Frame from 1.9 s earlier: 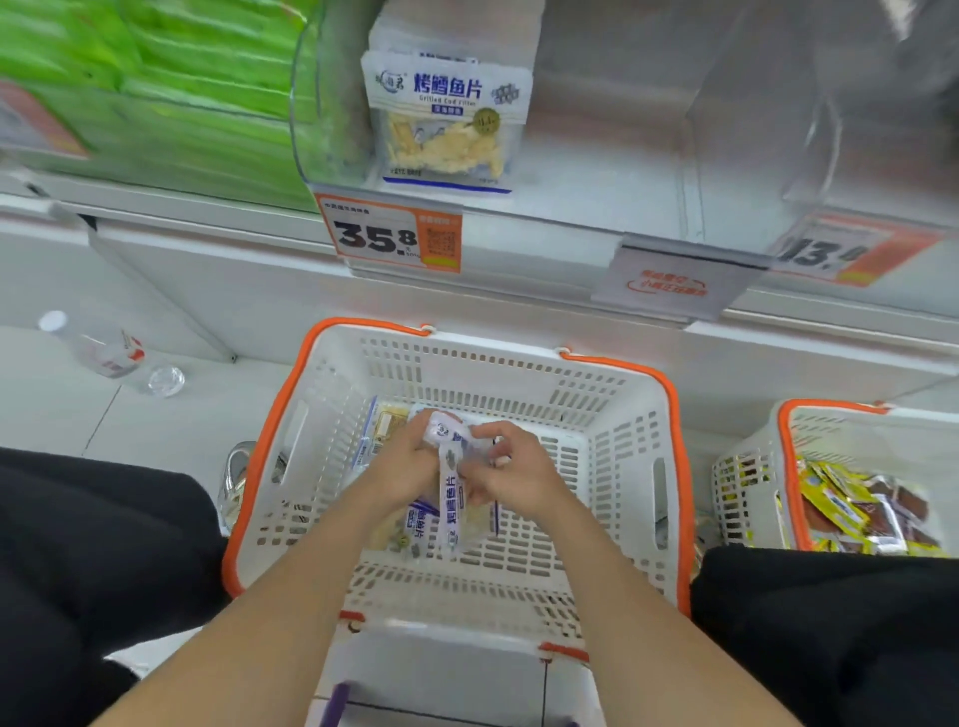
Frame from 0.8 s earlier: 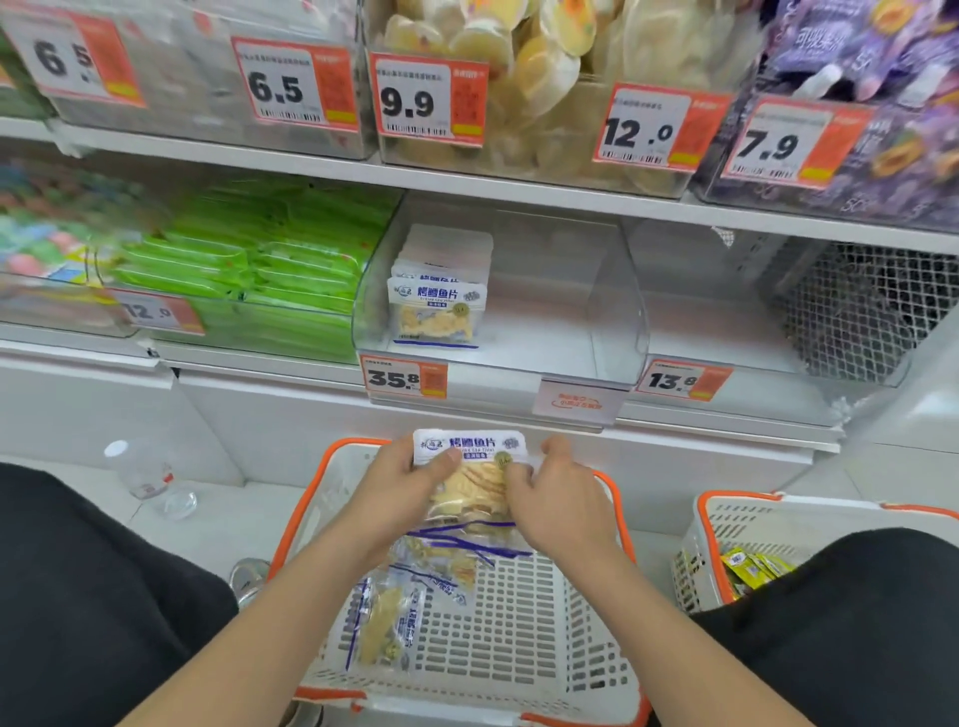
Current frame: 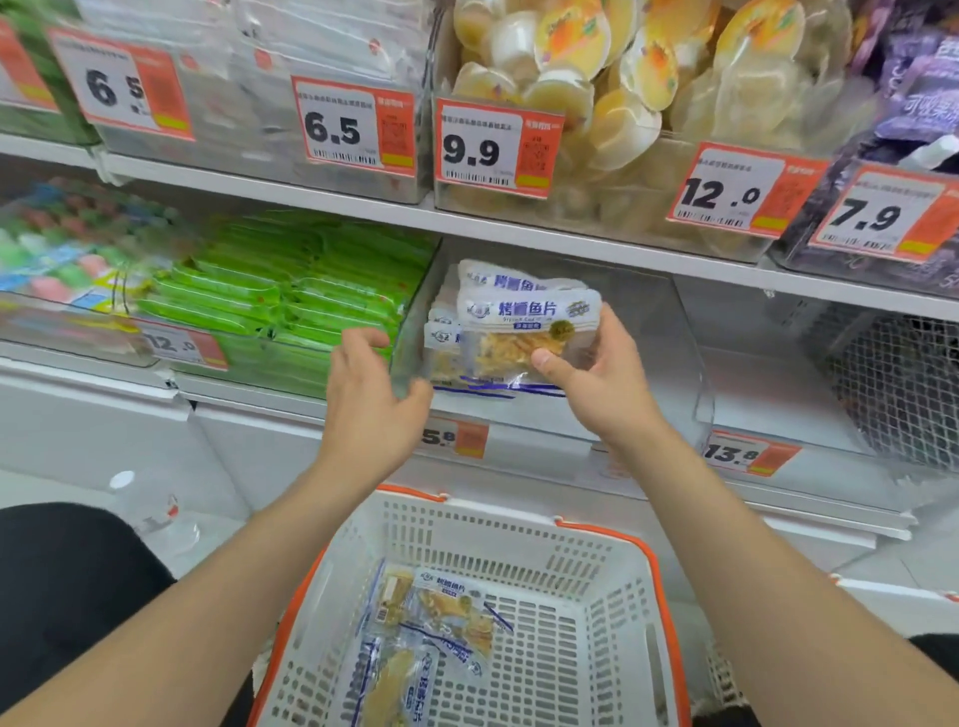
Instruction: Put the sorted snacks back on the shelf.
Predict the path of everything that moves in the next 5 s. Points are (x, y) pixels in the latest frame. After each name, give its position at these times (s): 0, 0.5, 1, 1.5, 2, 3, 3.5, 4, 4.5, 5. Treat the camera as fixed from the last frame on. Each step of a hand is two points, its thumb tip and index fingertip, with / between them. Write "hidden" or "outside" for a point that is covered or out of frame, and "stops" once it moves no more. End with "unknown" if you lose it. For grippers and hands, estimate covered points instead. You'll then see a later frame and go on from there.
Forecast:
bunch of cod fillet packets: (524, 333) (472, 373) (463, 377) stops
white and blue cod fillet packet: (454, 619) (454, 619) (454, 619) (454, 619) (454, 619) (459, 645) (522, 590) (491, 594) (570, 555) (539, 505)
white and blue cod fillet packet: (397, 684) (397, 684) (397, 684) (397, 684) (397, 684) (415, 666) (441, 629) (454, 670) (479, 608) (538, 538)
left hand: (413, 384)/(383, 347) (401, 385)/(391, 347) (399, 387)/(393, 348) (423, 532)/(425, 544) (390, 643)/(401, 617) (418, 681)/(402, 640) (434, 633)/(433, 599) (456, 622)/(491, 598) (464, 577)/(479, 525) (534, 529)/(517, 453)
right hand: (537, 357)/(553, 309) (467, 381)/(528, 351) (459, 385)/(486, 380) (444, 543)/(437, 530) (516, 649)/(511, 646) (476, 667)/(480, 604) (526, 613)/(531, 598) (485, 587)/(511, 534) (572, 522)/(579, 515) (566, 487)/(606, 463)

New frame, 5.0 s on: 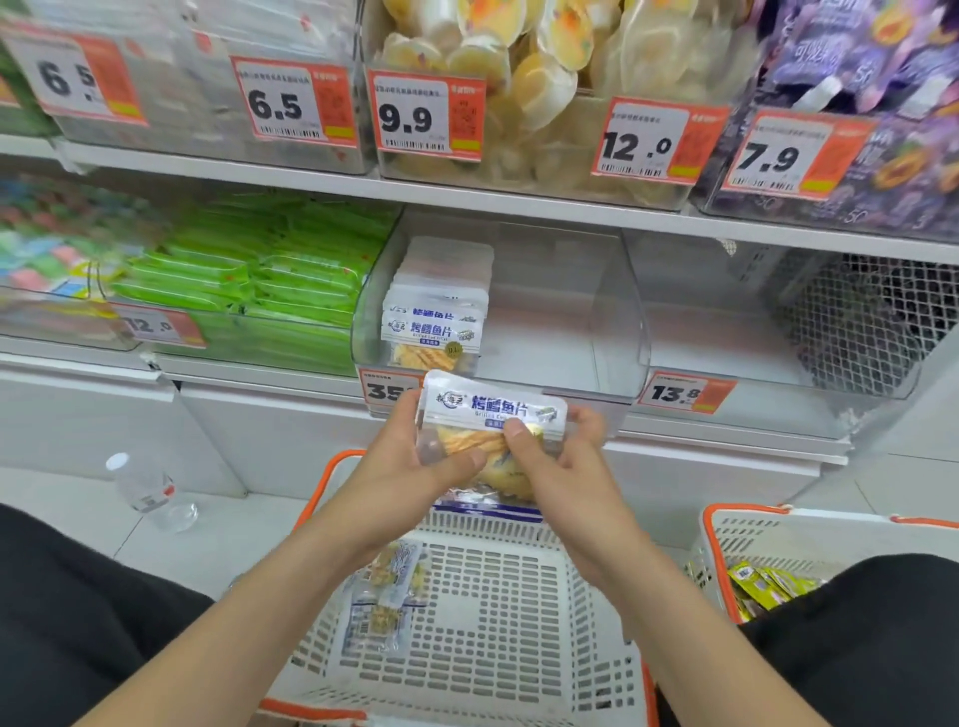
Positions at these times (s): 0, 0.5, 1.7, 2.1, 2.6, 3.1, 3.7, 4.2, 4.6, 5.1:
white and blue cod fillet packet: (490, 442) (466, 296) (427, 367) stops
white and blue cod fillet packet: (479, 462) (434, 247) hidden hidden hidden hidden hidden hidden hidden hidden
small bunch of cod fillet packets: (393, 570) (393, 570) (393, 548) (390, 548) (438, 523) (453, 524) (425, 525) (364, 501) (368, 514) (365, 512)
white and blue cod fillet packet: (378, 627) (378, 627) (378, 627) (378, 627) (378, 627) (378, 627) (378, 627) (378, 627) (375, 618) (402, 585)
left hand: (481, 458)/(464, 395) (379, 357)/(347, 333) (385, 587)/(384, 551) (401, 610)/(406, 555) (434, 542)/(434, 517) (423, 527)/(417, 498) (441, 555)/(456, 509) (360, 518)/(360, 494) (359, 553)/(364, 522) (354, 543)/(356, 509)
right hand: (508, 421)/(550, 402) (485, 320)/(499, 267) (462, 584)/(451, 582) (473, 606)/(464, 600) (455, 542)/(483, 525) (493, 529)/(508, 498) (434, 520)/(458, 534) (460, 569)/(459, 577) (399, 635)/(395, 575) (431, 581)/(416, 582)

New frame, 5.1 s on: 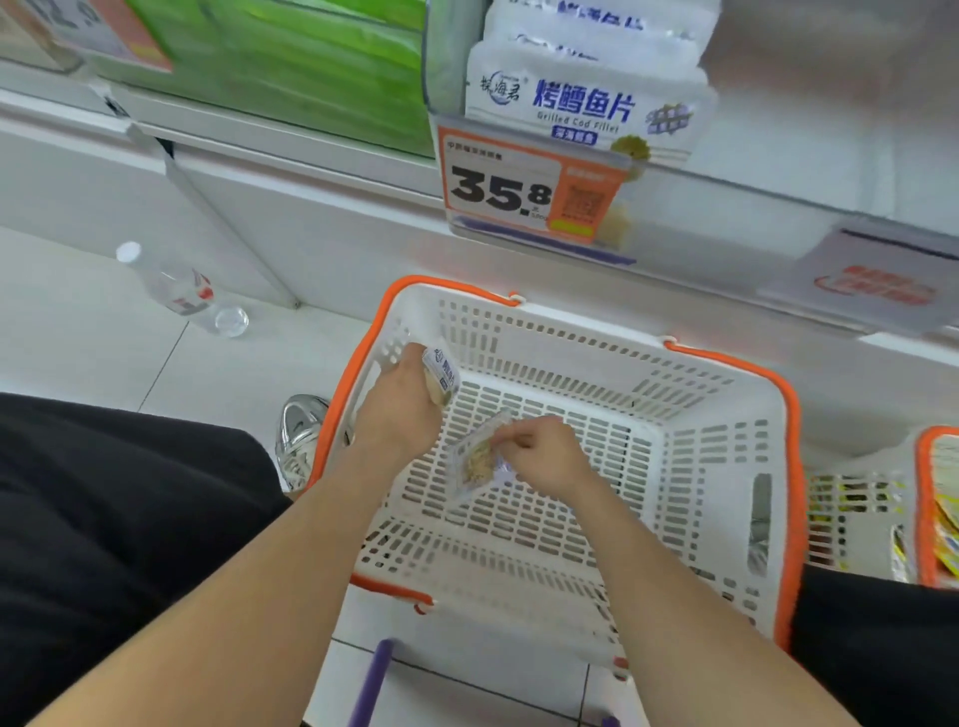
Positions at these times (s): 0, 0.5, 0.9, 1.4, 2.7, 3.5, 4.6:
small bunch of cod fillet packets: (437, 378) (515, 428) (675, 498) hidden outside outside hidden
white and blue cod fillet packet: (479, 460) (593, 496) (642, 489) hidden outside outside hidden
left hand: (420, 395)/(422, 353) (457, 394)/(479, 317) (514, 339)/(547, 306) outside (478, 71)/outside (515, 76)/(600, 3) (701, 63)/outside
right hand: (509, 446)/(491, 444) (582, 408)/(619, 429) (646, 389)/(650, 411) (840, 164)/outside (641, 111)/(665, 83) (576, 147)/(614, 85) outside/(700, 37)

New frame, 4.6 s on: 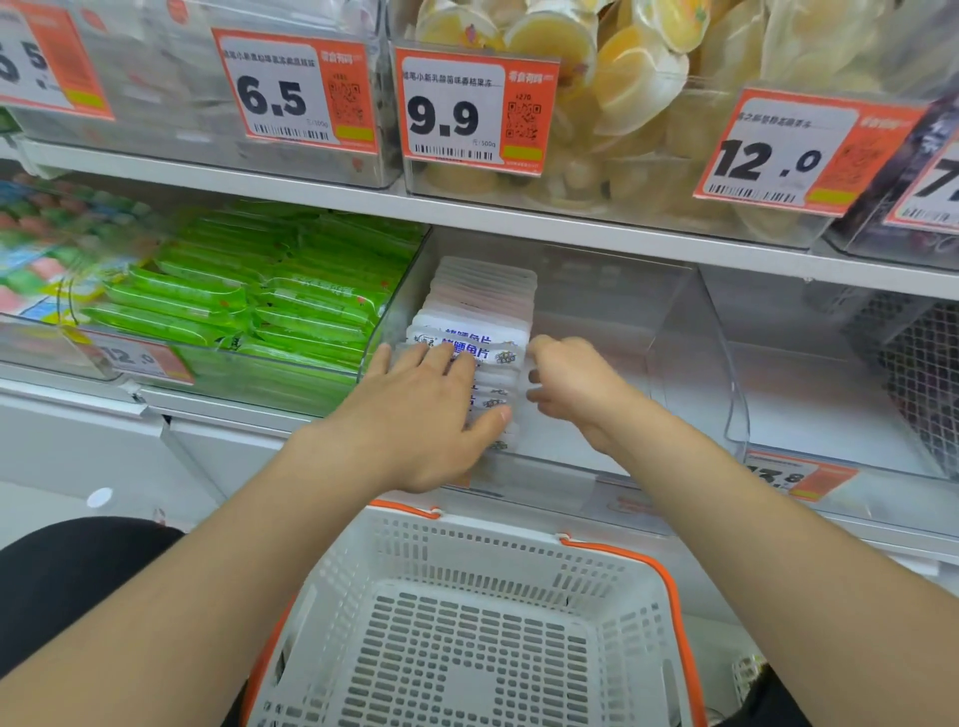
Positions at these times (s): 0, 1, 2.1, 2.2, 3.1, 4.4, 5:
clear bin with 35.8 price tag: (554, 375) (554, 375) (554, 375) (554, 375) (554, 375) (555, 351) (553, 363)
left hand: (502, 403)/(467, 356) (518, 362)/(485, 304) (484, 406)/(465, 337) (478, 402)/(465, 332) (498, 347)/(498, 298) (458, 406)/(478, 379) (481, 554)/(462, 553)
right hand: (527, 348)/(518, 367) (514, 307)/(520, 320) (522, 404)/(490, 399) (521, 390)/(498, 399) (535, 311)/(535, 326) (605, 415)/(595, 407) (529, 557)/(523, 539)

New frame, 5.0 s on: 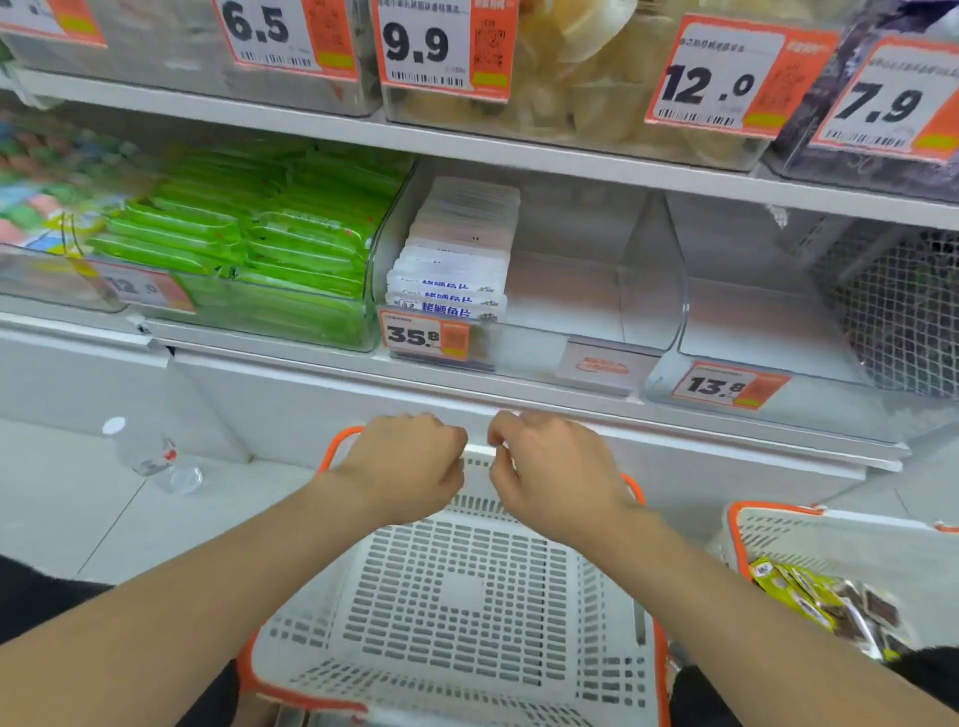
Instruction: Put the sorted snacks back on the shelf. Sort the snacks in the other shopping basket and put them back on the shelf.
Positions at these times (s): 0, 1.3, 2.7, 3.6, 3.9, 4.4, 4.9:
white basket with orange handles: (462, 585) (245, 596) (353, 514) stops
white basket with orange handles: (839, 585) (839, 585) (713, 633) (691, 627) stops
clear bin with 13.8 price tag: (802, 330) (802, 330) (802, 330) (809, 321) (820, 326) (878, 354) (854, 354)
left hand: (461, 453)/(445, 455) (318, 673)/(331, 661) (506, 577)/(503, 584) (703, 460)/(705, 464) (772, 505)/(763, 507) (745, 428)/(781, 366) (780, 415)/(744, 407)
right hand: (501, 450)/(497, 439) (406, 633)/(422, 595) (518, 602)/(538, 608) (856, 397)/(819, 373) (852, 409)/(818, 384) (891, 434)/(840, 409) (831, 439)/(817, 439)

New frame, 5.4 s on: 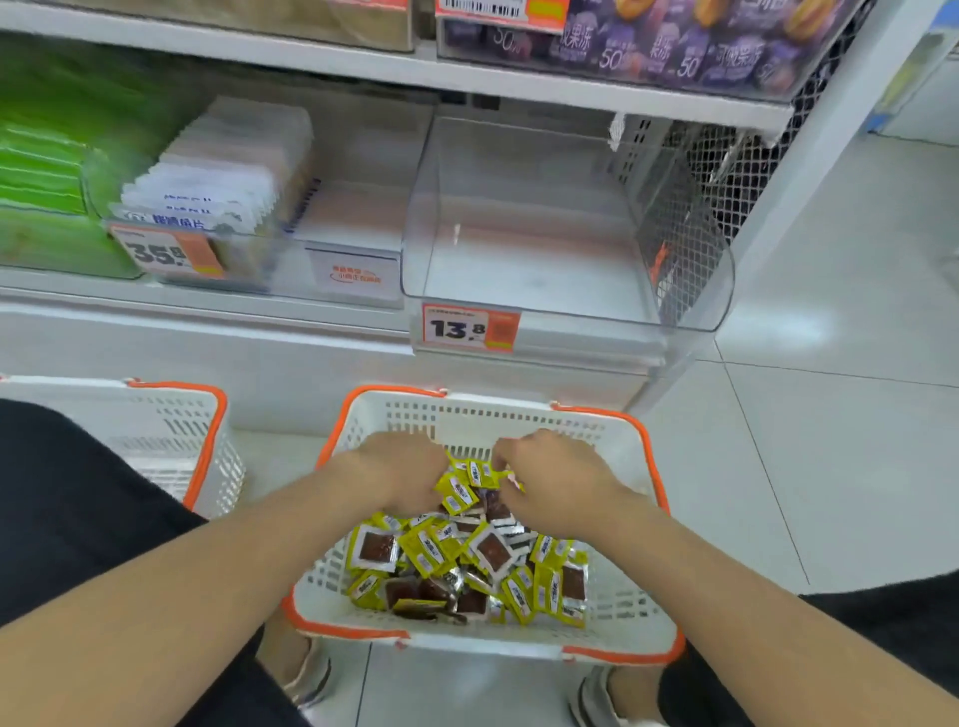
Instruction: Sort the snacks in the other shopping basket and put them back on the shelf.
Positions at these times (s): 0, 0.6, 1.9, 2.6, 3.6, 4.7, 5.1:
bunch of yellow snack packets: hidden (436, 531) (437, 513) (443, 509) (388, 482) (423, 485) (416, 489)
yellow and brown snack packet: hidden hidden hidden hidden (430, 474) (472, 477) (472, 499)
left hand: (435, 483)/(415, 486) (423, 553)/(415, 513) (425, 503)/(419, 490) (440, 531)/(435, 491) (380, 483)/(377, 465) (417, 479)/(417, 465) (413, 479)/(411, 466)
right hand: (509, 470)/(504, 466) (470, 577)/(481, 535) (447, 519)/(455, 511) (449, 524)/(451, 512) (464, 496)/(436, 472) (478, 482)/(469, 469) (471, 502)/(480, 463)

